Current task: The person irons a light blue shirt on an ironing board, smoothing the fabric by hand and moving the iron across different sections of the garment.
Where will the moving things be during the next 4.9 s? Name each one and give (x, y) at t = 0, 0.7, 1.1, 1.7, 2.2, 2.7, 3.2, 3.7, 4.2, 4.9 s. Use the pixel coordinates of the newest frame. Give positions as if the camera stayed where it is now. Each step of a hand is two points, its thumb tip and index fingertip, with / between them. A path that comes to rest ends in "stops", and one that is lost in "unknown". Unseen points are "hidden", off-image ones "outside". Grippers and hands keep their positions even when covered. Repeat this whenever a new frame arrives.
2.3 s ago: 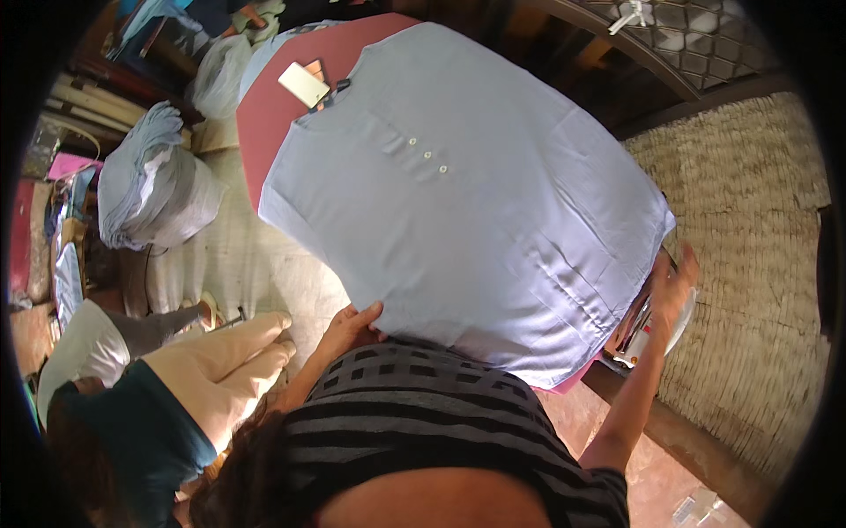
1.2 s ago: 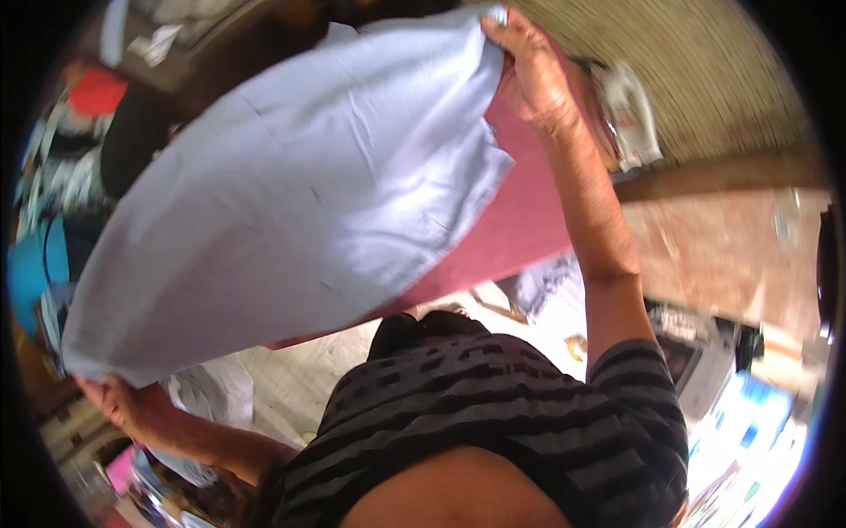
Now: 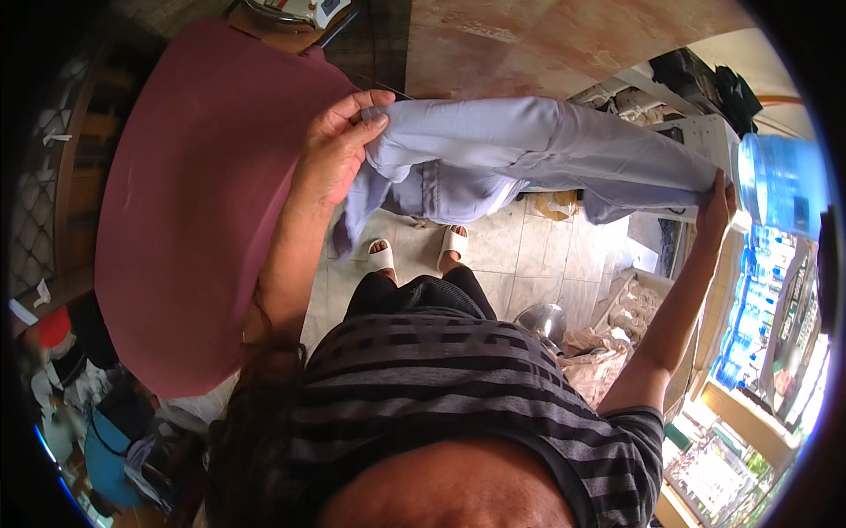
light blue buttoned shirt: (529, 143) (466, 52) (435, 163) (464, 114) (442, 171) (461, 133) (444, 162) (440, 184) (439, 171) (436, 170)
left hand: (379, 120)/(388, 98) (279, 34)/(280, 35) (314, 195)/(324, 199) (282, 127)/(275, 121) (321, 216)/(318, 215) (303, 143)/(297, 135) (310, 201)/(303, 193) (332, 226)/(324, 222) (434, 227)/(427, 207) (445, 239)/(442, 214)
right hand: (718, 172)/(715, 166) (667, 74)/(660, 69) (570, 201)/(567, 198) (612, 102)/(611, 98) (557, 208)/(558, 206) (586, 121)/(587, 118) (576, 194)/(576, 188) (553, 227)/(552, 224) (465, 145)/(463, 133) (442, 120)/(440, 116)

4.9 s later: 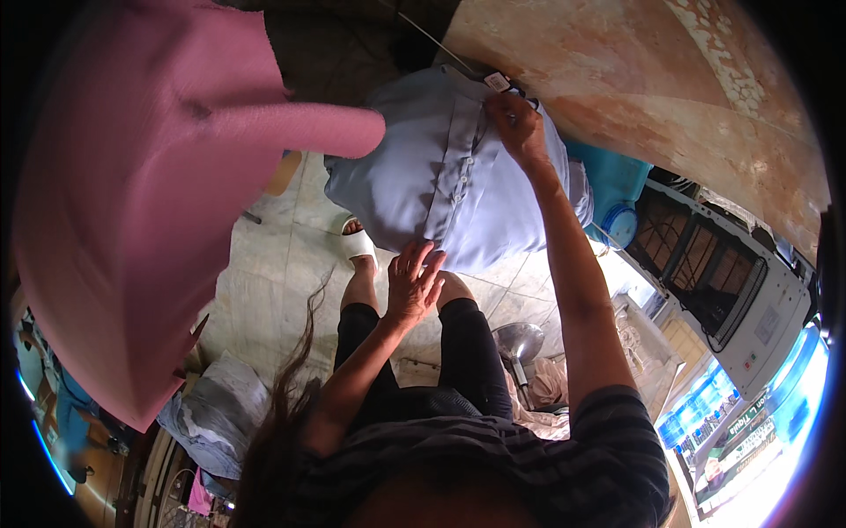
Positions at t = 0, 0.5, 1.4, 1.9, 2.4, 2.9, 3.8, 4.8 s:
light blue buttoned shirt: (456, 165) (455, 167) (457, 138) stops
light blue buttoned shirt: hidden hidden hidden (96, 414) (97, 412) (95, 439) hidden hidden
left hand: (439, 280)/(444, 252) (438, 283)/(444, 254) (390, 291)/(367, 267) (215, 324)/(212, 321) (141, 341)/(146, 338) (125, 367)/(129, 365) unknown
right hand: (491, 107)/(490, 100) (493, 108)/(489, 100) (463, 150)/(455, 141) (150, 415)/(137, 420) (101, 362)/(100, 365) (97, 381)/(94, 383) unknown

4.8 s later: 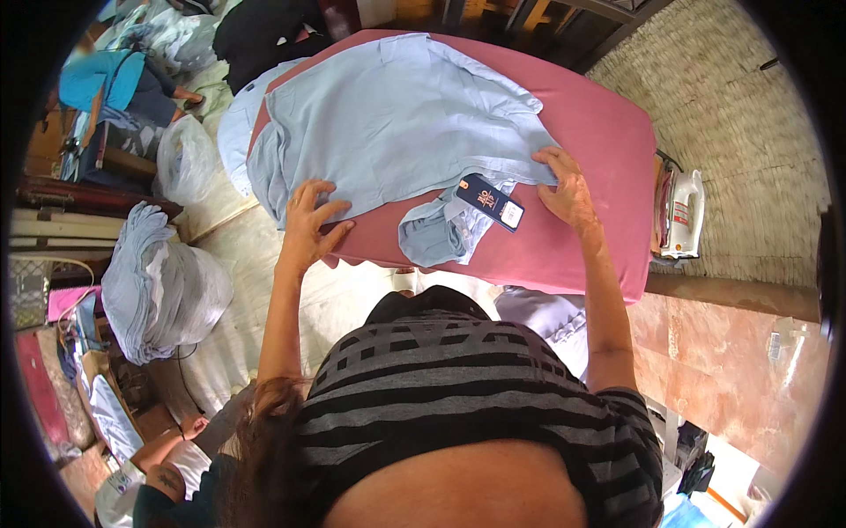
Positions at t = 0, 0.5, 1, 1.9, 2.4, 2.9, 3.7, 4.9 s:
light blue buttoned shirt: (403, 132) (396, 124) (422, 138) (362, 36) (197, 75) (82, 153) (485, 149) (433, 139)
left hand: (347, 219)/(344, 205) (354, 221)/(347, 205) (324, 185)/(323, 180) unknown
right hand: (544, 178)/(539, 156) (551, 168)/(550, 159) (595, 117)/(583, 109) unknown

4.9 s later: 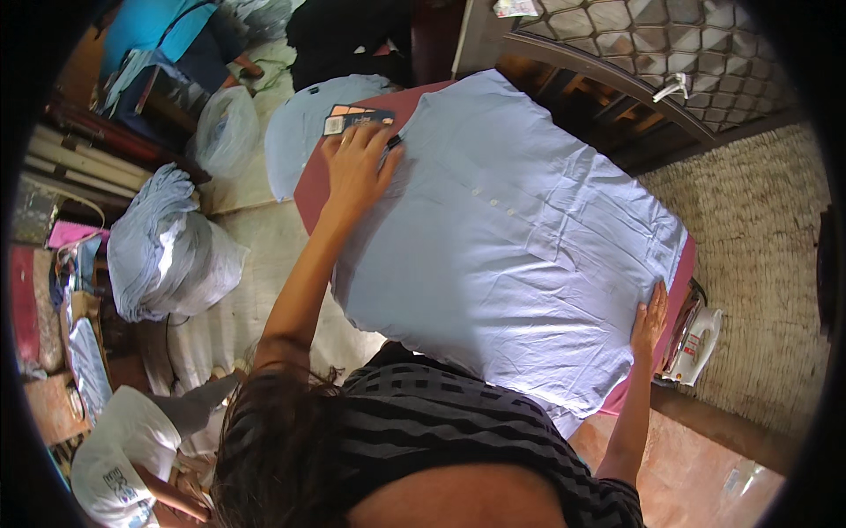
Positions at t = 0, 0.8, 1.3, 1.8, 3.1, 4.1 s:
light blue buttoned shirt: (502, 244) (523, 238) (512, 227) (510, 227) (569, 263) (577, 280)
left hand: (401, 156)/(388, 130) (450, 90)/(429, 79) (526, 205)/(523, 158) (521, 233)/(515, 188) (660, 258)/(671, 253) (662, 253)/(663, 257)
right hand: (642, 303)/(658, 283) (632, 300)/(651, 284) (666, 244)/(668, 245) (664, 241)/(667, 246) (647, 319)/(650, 320) (651, 316)/(656, 311)

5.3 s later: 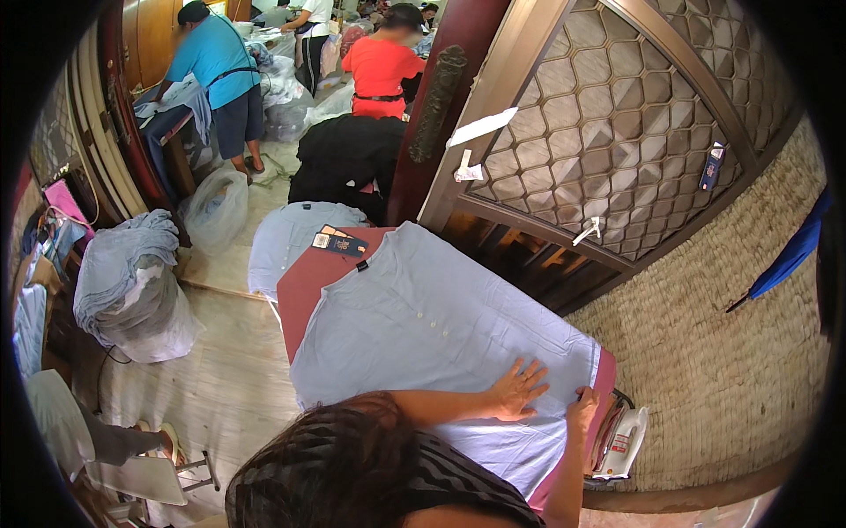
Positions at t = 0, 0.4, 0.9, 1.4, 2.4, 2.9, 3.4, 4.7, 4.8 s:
light blue buttoned shirt: (449, 350) (450, 348) (449, 352) (450, 356) (455, 370) (463, 354) (460, 355) (415, 329) (417, 329)
left hand: (533, 414)/(547, 385) (490, 385)/(494, 346) (420, 344)/(409, 308) (417, 338)/(407, 301) (397, 257)/(393, 237) (400, 238)/(389, 227) (399, 230)/(390, 227) (323, 334)/(290, 296) (247, 353)/(197, 328)
right hand: (583, 402)/(584, 394) (585, 406)/(586, 396) (581, 402)/(582, 393) (584, 404)/(586, 395) (589, 409)/(590, 400) (582, 402)/(583, 394) (583, 407)/(585, 399) (526, 346)/(523, 336) (502, 334)/(498, 324)

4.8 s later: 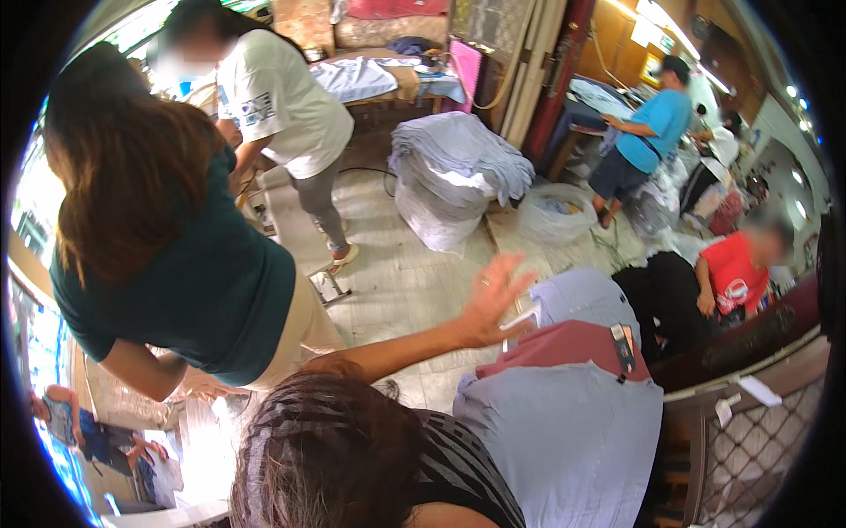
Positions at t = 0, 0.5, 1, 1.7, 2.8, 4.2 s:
light blue buttoned shirt: (575, 449) (580, 423) (580, 424) (562, 457) (556, 481) (547, 485)
left hand: (528, 325)/(533, 272) (405, 239)/(397, 203) (343, 289)/(331, 255) (458, 398)/(469, 369) (653, 415)/(678, 396) unknown
right hand: (593, 518)/(601, 511) (608, 472)/(613, 464) (614, 476)/(619, 468) outside/(607, 524) outside outside

